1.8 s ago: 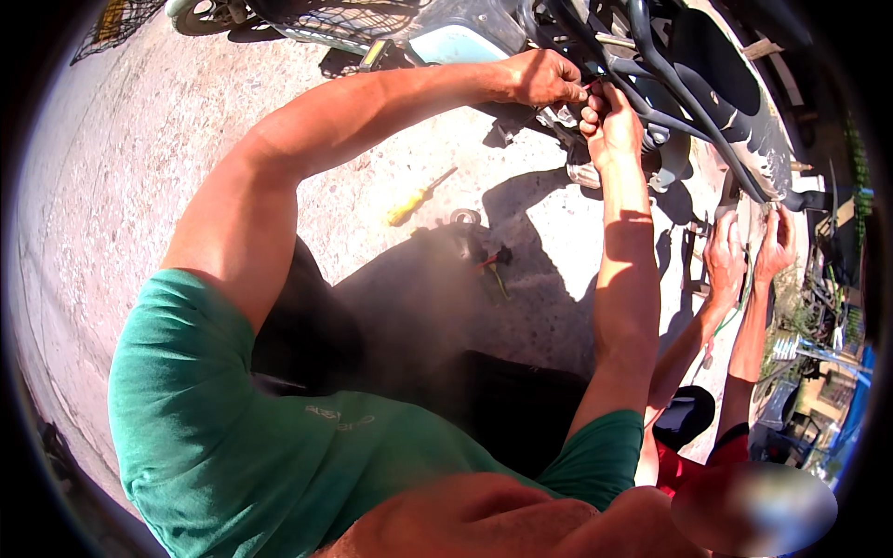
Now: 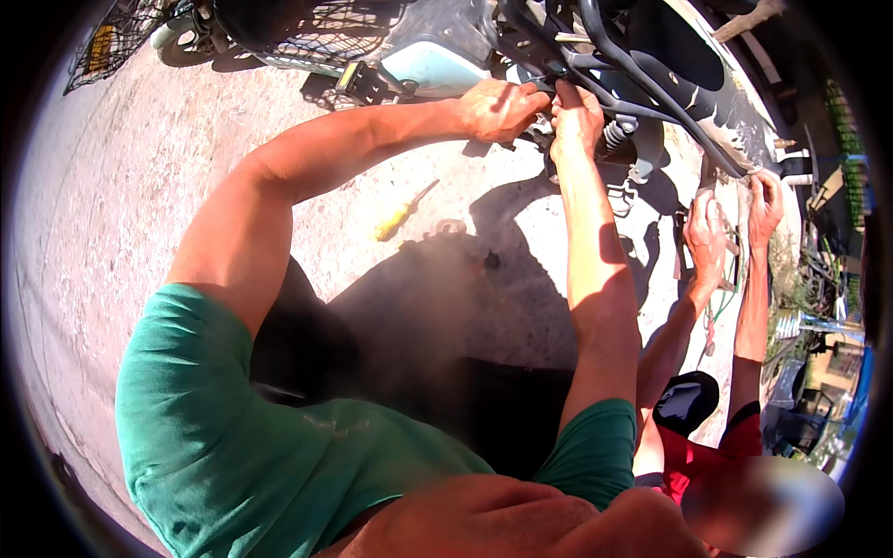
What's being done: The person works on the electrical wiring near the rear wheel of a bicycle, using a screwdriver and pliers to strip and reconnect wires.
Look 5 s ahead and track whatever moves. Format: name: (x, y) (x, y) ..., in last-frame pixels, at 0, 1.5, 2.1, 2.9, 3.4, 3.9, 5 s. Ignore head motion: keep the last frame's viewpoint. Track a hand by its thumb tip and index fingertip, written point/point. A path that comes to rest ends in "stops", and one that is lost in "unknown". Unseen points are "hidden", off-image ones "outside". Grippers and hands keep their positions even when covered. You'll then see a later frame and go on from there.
worn gray socket with short wires: hidden hidden hidden (527, 154) (497, 157) (526, 121) (519, 144)
left hand: (535, 116)/(539, 103) (556, 74)/(552, 82) (553, 70)/(552, 90) (552, 87)/(558, 74) (552, 82)/(550, 87) (552, 85)/(546, 93) (502, 133)/(496, 135)
right hand: (563, 77)/(562, 87) (555, 91)/(563, 93) (563, 92)/(566, 94) (561, 91)/(560, 95) (557, 97)/(551, 104) (539, 132)/(536, 137) (517, 147)/(514, 149)

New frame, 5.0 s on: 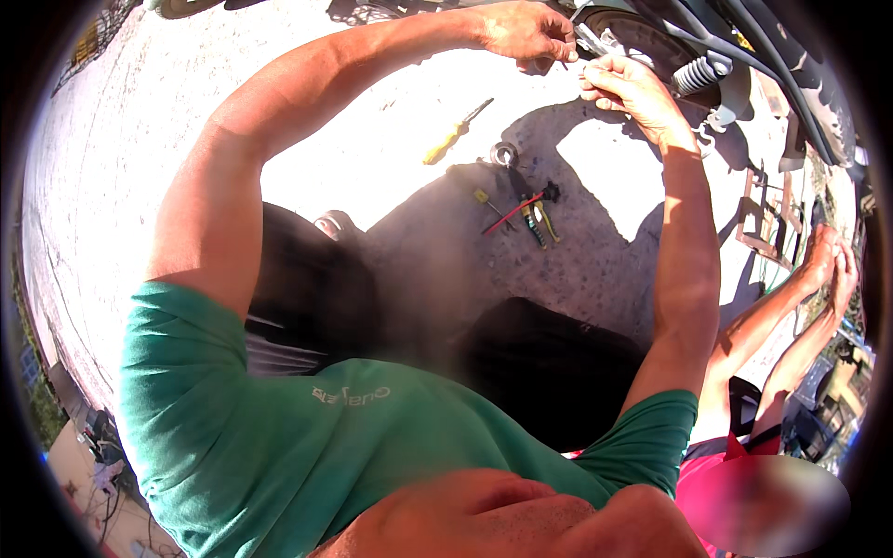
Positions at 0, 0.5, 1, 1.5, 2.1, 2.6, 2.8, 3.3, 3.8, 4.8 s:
black socket with red and black leads: (550, 193) (550, 193) (543, 186) (564, 187) (573, 140) (577, 104) (588, 100) (599, 90) (610, 77) (630, 65)
worn gray socket with short wires: (592, 67) (581, 62) hidden hidden (543, 52) (568, 67) (573, 60) (577, 46) (585, 44) (614, 35)
left hand: (571, 52)/(564, 54) (550, 40)/(550, 39) (547, 40)/(554, 34) (563, 44)/(565, 32) (601, 30)/(591, 34) (616, 3)/(615, 19) (614, 9)/(621, 22) (605, 15)/(611, 23) (609, 15)/(615, 21) (603, 20)/(612, 21)
right hand: (589, 70)/(585, 73) (594, 62)/(581, 68) (545, 190)/(546, 179) (567, 182)/(570, 181) (571, 120)/(571, 126) (592, 79)/(576, 72) (598, 66)/(574, 54) (603, 53)/(576, 46) (607, 37)/(580, 44) (627, 31)/(602, 39)

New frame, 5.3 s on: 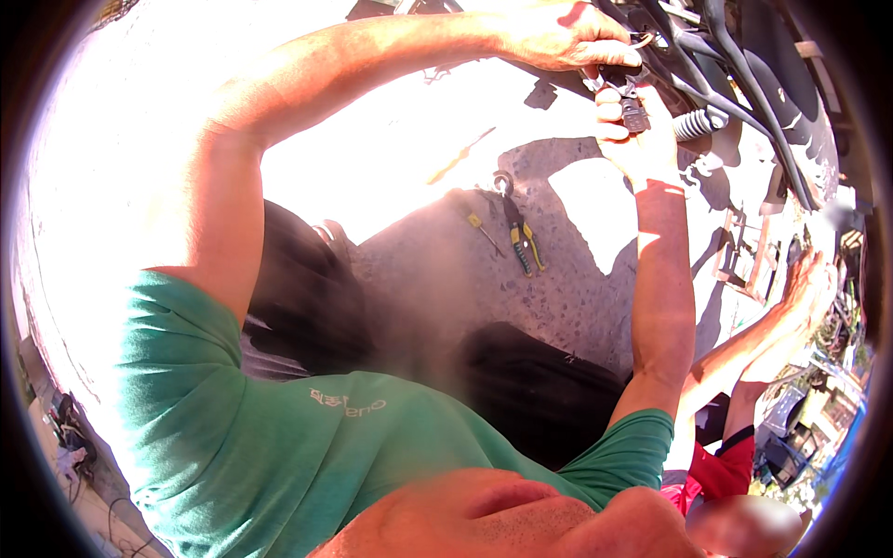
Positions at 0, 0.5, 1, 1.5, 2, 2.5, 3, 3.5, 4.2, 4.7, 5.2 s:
black socket with red and black leads: (633, 114) (628, 118) (622, 114) (617, 112) (625, 123) (621, 120) (602, 137) (594, 149) (615, 199) (600, 183) (598, 190)
worn gray socket with short wires: (614, 78) (618, 89) (614, 97) (604, 90) hidden hidden hidden (568, 105) (544, 95) hidden hidden
left hand: (623, 73)/(630, 72) (608, 96)/(632, 88) (604, 117)/(642, 100) (614, 106)/(642, 93) (623, 116)/(636, 103) (626, 111)/(629, 98) (596, 134)/(605, 123) (564, 125)/(574, 104) (544, 100)/(530, 97) (496, 243)/(510, 234) (522, 250)/(521, 235)
right hand: (632, 81)/(607, 87) (630, 92)/(616, 85) (622, 87)/(604, 81) (622, 89)/(606, 84) (630, 90)/(619, 91) (617, 97)/(602, 97) (640, 95)/(632, 86) (636, 100)/(630, 84) (587, 116)/(580, 119) (597, 108)/(600, 123) (596, 112)/(598, 126)

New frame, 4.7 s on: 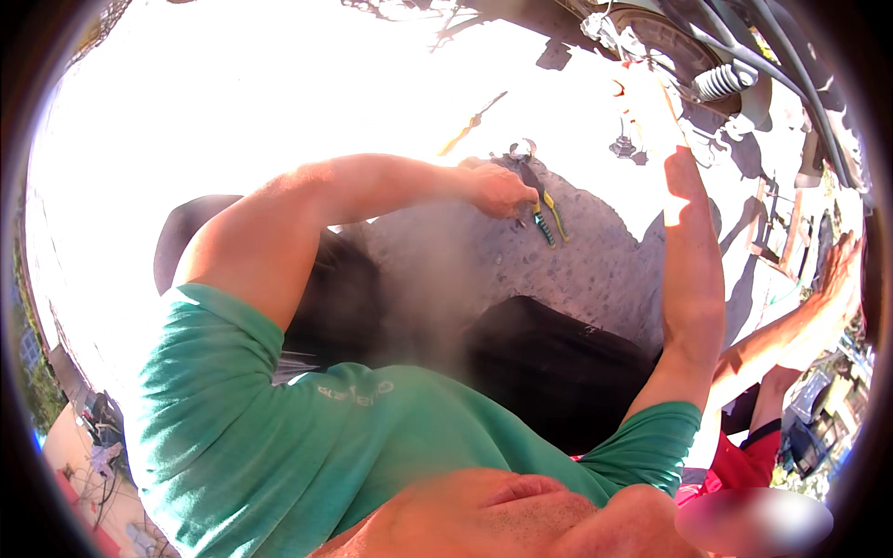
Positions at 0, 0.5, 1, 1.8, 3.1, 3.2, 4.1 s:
yellow and green pliers: (540, 204) (545, 215) (532, 171) (420, 42) (430, 14) (448, 21) (457, 36)
black socket with red and black leads: (622, 146) (621, 155) (619, 153) (538, 172) (579, 143) (569, 151) (545, 146)
left hand: (515, 214)/(530, 204) (545, 220)/(543, 203) (522, 188)/(529, 181) (447, 99)/(440, 100) (468, 92)/(497, 87) (472, 93)/(500, 85) (479, 89)/(482, 72)
right hand: (612, 64)/(617, 80) (612, 69)/(616, 84) (604, 62)/(607, 76) (527, 92)/(521, 95) (589, 45)/(573, 47) (576, 46)/(562, 51) (558, 55)/(543, 63)

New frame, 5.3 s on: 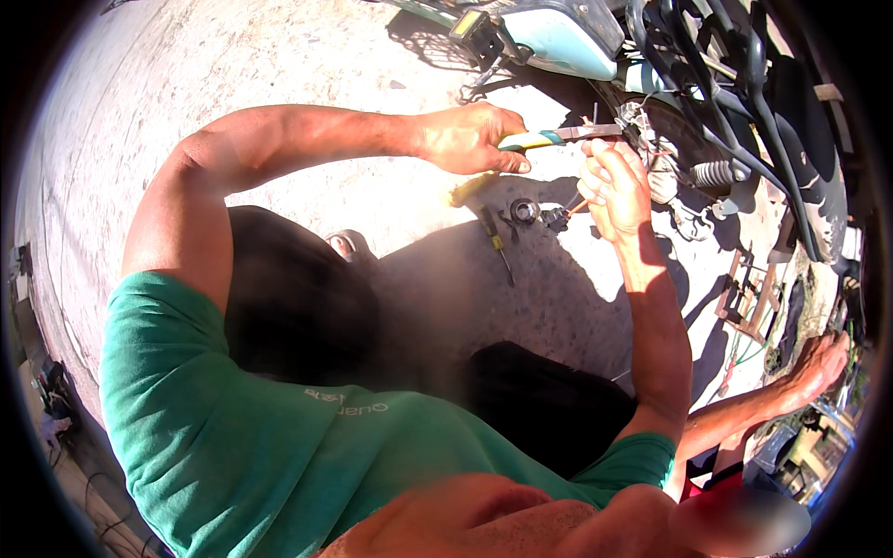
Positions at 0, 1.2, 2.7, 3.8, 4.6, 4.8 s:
yellow and green pliers: (551, 137) (550, 134) (558, 133) (566, 128) (535, 152) (529, 157)
black socket with red and black leads: (555, 219) hidden (579, 221) (567, 208) (596, 238) (593, 246)
left hand: (522, 169)/(517, 160) (517, 160)/(534, 137) (527, 165)/(534, 154) (546, 167)/(553, 170) (512, 186)/(515, 175) (509, 190)/(507, 187)
right hand: (599, 142)/(586, 147) (584, 149)/(579, 147) (600, 139)/(579, 147) (612, 132)/(599, 140) (580, 167)/(576, 174) (575, 175)/(570, 180)

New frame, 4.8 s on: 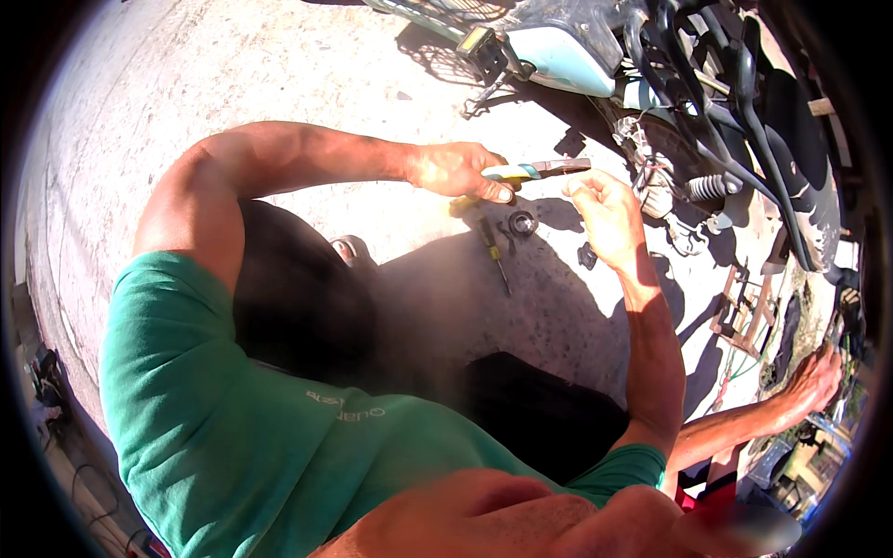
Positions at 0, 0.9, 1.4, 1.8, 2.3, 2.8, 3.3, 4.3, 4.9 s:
yellow and green pliers: (529, 170) (545, 169) (450, 161) (423, 189) stops
black socket with red and black leads: (587, 257) (595, 217) (605, 214) (620, 235) (633, 208) (627, 185) (623, 176) (616, 170) (617, 172)
left hand: (508, 200)/(507, 198) (528, 195)/(529, 197) (443, 180)/(427, 174) (507, 145)/(510, 134) (673, 119)/(673, 96) (666, 106)/(665, 96) (673, 107)/(666, 113) (671, 123)/(687, 106) (669, 112)/(680, 102)
right hand: (572, 188)/(567, 193) (585, 184)/(579, 181) (619, 167)/(607, 168) (665, 163)/(650, 160) (691, 151)/(685, 153) (700, 129)/(690, 123) (690, 113)/(683, 112) (686, 105)/(682, 111) (684, 105)/(681, 112)

